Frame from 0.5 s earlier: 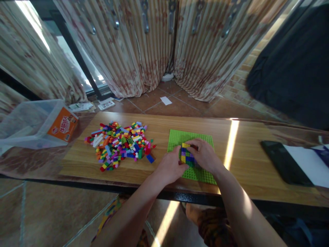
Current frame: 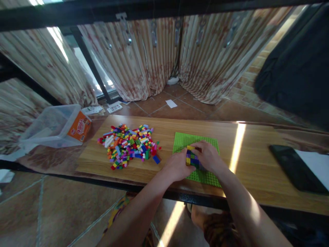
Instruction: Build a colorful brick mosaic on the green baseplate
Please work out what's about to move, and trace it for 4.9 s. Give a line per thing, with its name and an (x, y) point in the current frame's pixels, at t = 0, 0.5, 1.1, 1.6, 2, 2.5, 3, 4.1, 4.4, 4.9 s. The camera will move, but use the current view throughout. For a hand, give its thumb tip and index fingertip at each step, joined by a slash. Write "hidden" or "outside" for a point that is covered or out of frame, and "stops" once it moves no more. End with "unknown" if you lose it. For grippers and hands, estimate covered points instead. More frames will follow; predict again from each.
yellow brick: (190, 148) (191, 149) (189, 149) (189, 149) (190, 149) (183, 147) stops
blue brick: (156, 159) (156, 159) (156, 159) (156, 159) (156, 159) (156, 159) (156, 159) (170, 147) (185, 146) (191, 147)
left hand: (194, 169)/(190, 155) (196, 167)/(190, 155) (195, 167)/(190, 153) (195, 166)/(190, 154) (195, 166)/(190, 157) (187, 163)/(183, 155) (162, 151)/(166, 148) (169, 150)/(171, 149) (188, 150)/(186, 148) (178, 148)/(178, 141)
right hand: (193, 149)/(189, 149) (193, 146)/(192, 147) (191, 146)/(190, 149) (192, 145)/(190, 149) (197, 147)/(195, 153) (189, 144)/(187, 148) (200, 137)/(196, 138) (193, 138)/(189, 138) (188, 144)/(184, 143) (192, 144)/(188, 144)

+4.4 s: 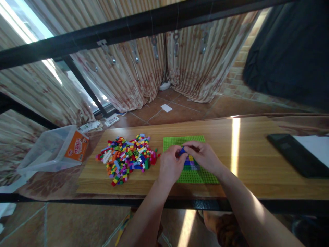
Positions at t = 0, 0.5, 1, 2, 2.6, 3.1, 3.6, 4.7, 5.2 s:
left hand: (186, 154)/(184, 152) (177, 154)/(175, 146) (179, 157)/(177, 148) (180, 159)/(179, 149) (181, 159)/(179, 148) (181, 160)/(179, 150) (182, 160)/(180, 150) (181, 160)/(179, 150) (185, 159)/(185, 149)
right hand: (185, 148)/(181, 148) (189, 147)/(186, 147) (186, 148)/(183, 151) (186, 149)/(185, 150) (186, 149)/(186, 152) (185, 156)/(184, 152) (187, 153)/(186, 149) (185, 155)/(183, 150) (197, 142)/(196, 141)

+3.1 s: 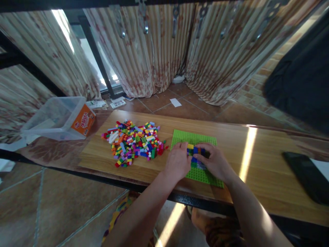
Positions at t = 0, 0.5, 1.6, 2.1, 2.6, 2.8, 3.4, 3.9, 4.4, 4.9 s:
dark green brick: (153, 154) (153, 154) (153, 154) (153, 154) (153, 154) (153, 154) hidden hidden (167, 143) (180, 142)
left hand: (189, 157)/(189, 146) (190, 157)/(189, 146) (189, 156)/(189, 146) (194, 157)/(195, 147) (196, 159)/(196, 150) (195, 159)/(196, 149) (156, 140)/(161, 134) (139, 133)/(142, 130) (161, 139)/(161, 134) (179, 147)/(183, 143)
right hand: (194, 153)/(193, 149) (197, 151)/(196, 146) (193, 153)/(192, 147) (210, 142)/(207, 141) (202, 148)/(193, 148) (199, 146)/(192, 147) (181, 143)/(177, 141) (154, 159)/(147, 154) (166, 148)/(164, 138) (183, 147)/(180, 139)

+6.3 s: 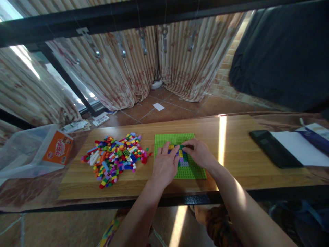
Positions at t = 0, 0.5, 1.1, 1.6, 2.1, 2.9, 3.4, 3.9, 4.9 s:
left hand: (177, 156)/(178, 146) (178, 157)/(179, 148) (164, 152)/(165, 141) (169, 153)/(168, 143) (170, 155)/(170, 147) (170, 153)/(169, 147) (166, 153)/(166, 146) (140, 143)/(138, 140) (173, 149)/(172, 154)
right hand: (184, 148)/(180, 146) (184, 148)/(180, 148) (190, 141)/(187, 144) (183, 146)/(181, 147) (180, 146)/(178, 147) (181, 147)/(179, 147) (179, 146)/(178, 146) (180, 146)/(178, 146) (172, 145)/(170, 145)

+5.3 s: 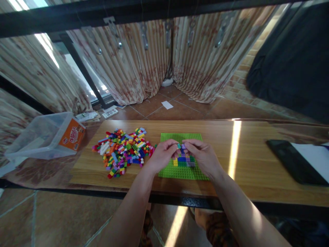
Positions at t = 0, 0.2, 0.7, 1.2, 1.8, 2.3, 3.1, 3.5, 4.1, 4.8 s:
small lilac brick: (184, 146) (186, 143) (194, 142) (185, 144) (185, 148) (193, 145) (187, 149) (187, 150) (191, 145) (187, 148)
small teal brick: (179, 146) (169, 143) hidden hidden hidden hidden hidden hidden hidden hidden
small lilac brick: hidden hidden hidden (182, 144) (183, 147) (174, 146) (179, 150) (178, 150) (179, 152) hidden
left hand: (179, 147)/(181, 149) (167, 144)/(171, 145) (145, 142)/(144, 141) (182, 147)/(181, 146) (186, 149)/(184, 152) (174, 148)/(177, 148) (176, 151)/(179, 150) (176, 150)/(176, 149) (177, 148)/(175, 145) (179, 146)/(179, 146)
right hand: (185, 144)/(183, 143) (186, 143)/(185, 141) (190, 143)/(190, 139) (185, 145)/(186, 143) (185, 147)/(184, 146) (193, 145)/(191, 144) (188, 148)/(185, 149) (188, 149)/(186, 150) (191, 145)/(189, 144) (187, 146)/(185, 146)

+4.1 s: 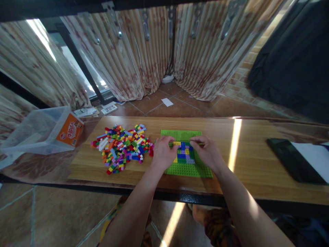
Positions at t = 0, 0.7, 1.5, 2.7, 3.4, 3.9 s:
small white brick: hidden hidden hidden hidden (170, 145) (178, 148)
left hand: (176, 145)/(175, 142) (179, 143)/(179, 143) (174, 140)/(177, 140) (126, 148)/(130, 140) (169, 147)/(170, 143) (178, 151)/(178, 146)
right hand: (191, 142)/(189, 141) (187, 143)/(185, 143) (191, 139)/(187, 142) (187, 140)/(186, 142) (180, 146)/(178, 140) (178, 150)/(174, 147)

